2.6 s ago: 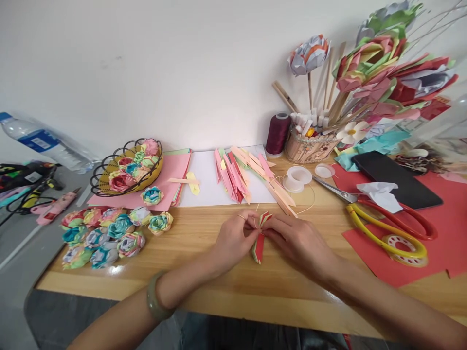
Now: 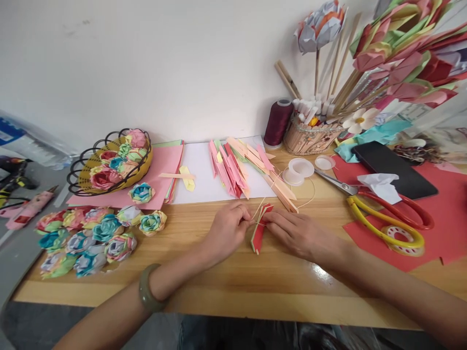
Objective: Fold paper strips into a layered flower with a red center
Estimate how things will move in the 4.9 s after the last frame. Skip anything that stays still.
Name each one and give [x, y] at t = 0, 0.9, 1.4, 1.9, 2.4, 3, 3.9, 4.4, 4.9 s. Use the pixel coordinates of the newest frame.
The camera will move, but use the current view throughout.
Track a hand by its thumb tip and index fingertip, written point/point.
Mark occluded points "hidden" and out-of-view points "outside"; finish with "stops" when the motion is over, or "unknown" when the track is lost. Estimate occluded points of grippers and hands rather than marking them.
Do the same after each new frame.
red folded paper strip bundle (flower): [259, 227] [251, 216] [260, 218] [270, 217] [269, 222] [271, 219] [270, 227] [269, 224] [269, 223]
thin pale yellow thread: [260, 207] [250, 205] [260, 214] [265, 210] [266, 206] [269, 207] [275, 207] [264, 207] [264, 209]
left hand: [249, 219]/[249, 226] [246, 216]/[247, 219] [257, 215]/[257, 216] [262, 215]/[262, 219] [261, 216]/[262, 220] [264, 214]/[264, 218] [263, 218]/[262, 219] [259, 216]/[256, 225] [257, 220]/[256, 230]
right hand: [275, 232]/[264, 228] [253, 215]/[249, 219] [268, 212]/[262, 211] [290, 220]/[280, 225] [288, 223]/[280, 229] [293, 223]/[282, 225] [280, 229]/[279, 236] [281, 223]/[275, 229] [277, 226]/[270, 226]

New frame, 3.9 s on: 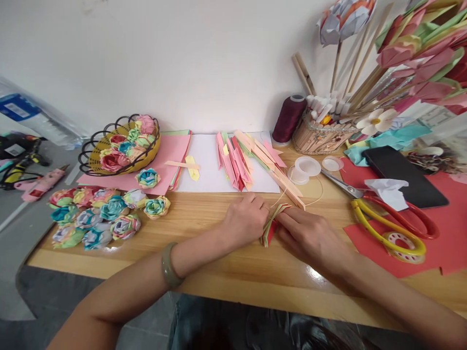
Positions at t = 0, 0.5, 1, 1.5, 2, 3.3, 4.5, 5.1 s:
thin pale yellow thread: [277, 202] [267, 202] [267, 203] [270, 207] [279, 201] [280, 212] [274, 212] [275, 213]
left hand: [264, 212]/[263, 213] [261, 209]/[257, 218] [259, 213]/[256, 222] [266, 214]/[263, 221] [272, 218]/[273, 218] [270, 216]/[272, 221] [269, 218]/[267, 208] [269, 217]/[267, 214]
right hand: [281, 224]/[279, 231] [282, 219]/[276, 224] [279, 220]/[271, 220] [283, 217]/[271, 218] [285, 221]/[283, 227] [289, 217]/[278, 214] [277, 213]/[272, 212] [281, 220]/[276, 223]

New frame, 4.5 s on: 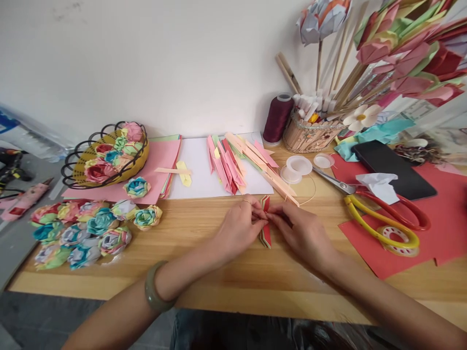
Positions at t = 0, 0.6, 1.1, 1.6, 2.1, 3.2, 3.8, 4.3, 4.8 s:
red folded paper strip bundle (flower): [266, 220] [265, 220] [264, 220] [264, 221] [265, 222] [261, 225] [255, 212] [249, 200] [246, 176]
scissors with yellow and red handles: [368, 202] [368, 202] [368, 202] [368, 202] [368, 202] [368, 202] [364, 205] [381, 208] [372, 252]
crumpled white paper scrap: [379, 186] [379, 186] [379, 186] [379, 186] [379, 186] [379, 186] [379, 186] [392, 199] [326, 292]
thin pale yellow thread: [269, 214] [269, 215] [265, 213] [263, 214] [264, 216] [263, 220] [277, 200] [268, 195] [266, 178]
left hand: [264, 220]/[261, 211] [263, 219]/[262, 216] [261, 219]/[261, 217] [264, 222]/[263, 221] [262, 221]/[262, 222] [253, 223]/[255, 227] [253, 219]/[249, 217] [259, 206]/[263, 197] [259, 193]/[260, 167]
right hand: [271, 214]/[266, 214] [275, 222]/[271, 225] [272, 215]/[274, 223] [270, 215]/[272, 224] [270, 216]/[272, 223] [276, 231]/[269, 229] [391, 221]/[384, 216] [384, 219]/[400, 204] [341, 251]/[351, 242]

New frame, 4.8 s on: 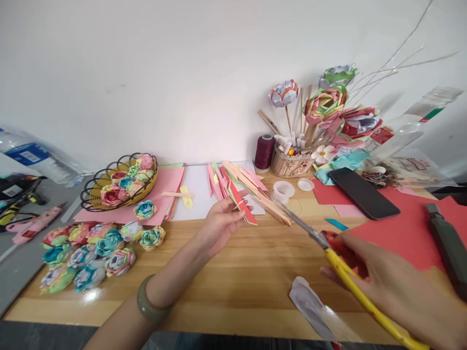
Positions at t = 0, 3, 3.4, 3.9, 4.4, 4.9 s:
red folded paper strip bundle (flower): [238, 199] [249, 213] [253, 220] stops
scissors with yellow and red handles: [341, 262] [333, 222] [339, 224] stops
thin pale yellow thread: [255, 200] [293, 205] stops
left hand: [248, 213]/[249, 192] [256, 218]/[267, 206] [255, 221]/[265, 209] [257, 219]/[262, 208] [260, 224]/[254, 202] [262, 225]/[262, 207]
right hand: [318, 262]/[328, 256] [322, 224]/[314, 202] [263, 213]/[253, 189] [256, 243]/[248, 195] [267, 226]/[260, 205] [258, 224]/[250, 212]

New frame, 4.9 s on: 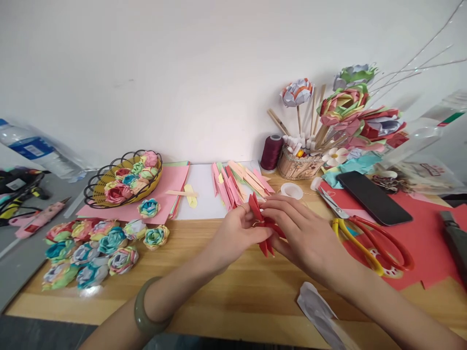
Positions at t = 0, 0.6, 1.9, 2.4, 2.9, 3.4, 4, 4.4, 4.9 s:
red folded paper strip bundle (flower): [261, 225] [259, 221] [251, 220] [255, 226] [265, 229] [268, 233] [264, 238] [265, 237] [269, 238]
left hand: [273, 229]/[272, 210] [277, 221]/[262, 203] [264, 222]/[257, 206] [268, 229]/[263, 216] [280, 257]/[258, 195] [258, 246]/[262, 204] [260, 236]/[259, 236] [257, 236]/[261, 238] [266, 241]/[262, 238]
right hand: [268, 228]/[260, 215] [269, 221]/[258, 211] [274, 234]/[269, 206] [282, 226]/[266, 221] [275, 230]/[270, 229] [278, 234]/[272, 232] [278, 239]/[272, 243] [278, 237]/[269, 239] [277, 241]/[269, 238]

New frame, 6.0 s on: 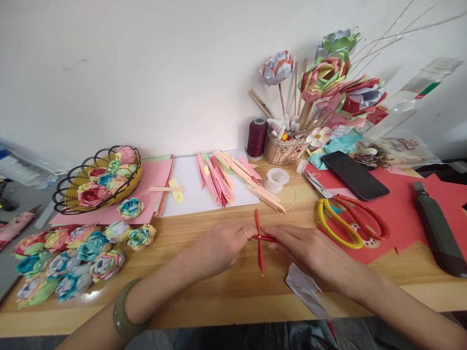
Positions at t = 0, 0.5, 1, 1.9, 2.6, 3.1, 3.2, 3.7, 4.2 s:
red folded paper strip bundle (flower): [260, 237] [246, 221] [249, 222] [247, 221] [248, 224] [244, 232] [244, 232] [246, 234] [245, 227]
left hand: [242, 240]/[258, 238] [238, 225]/[244, 222] [246, 232]/[250, 222] [244, 226]/[244, 220] [241, 223]/[246, 228] [225, 208]/[238, 202] [220, 208]/[235, 207] [246, 238]/[246, 229] [243, 226]/[244, 230]

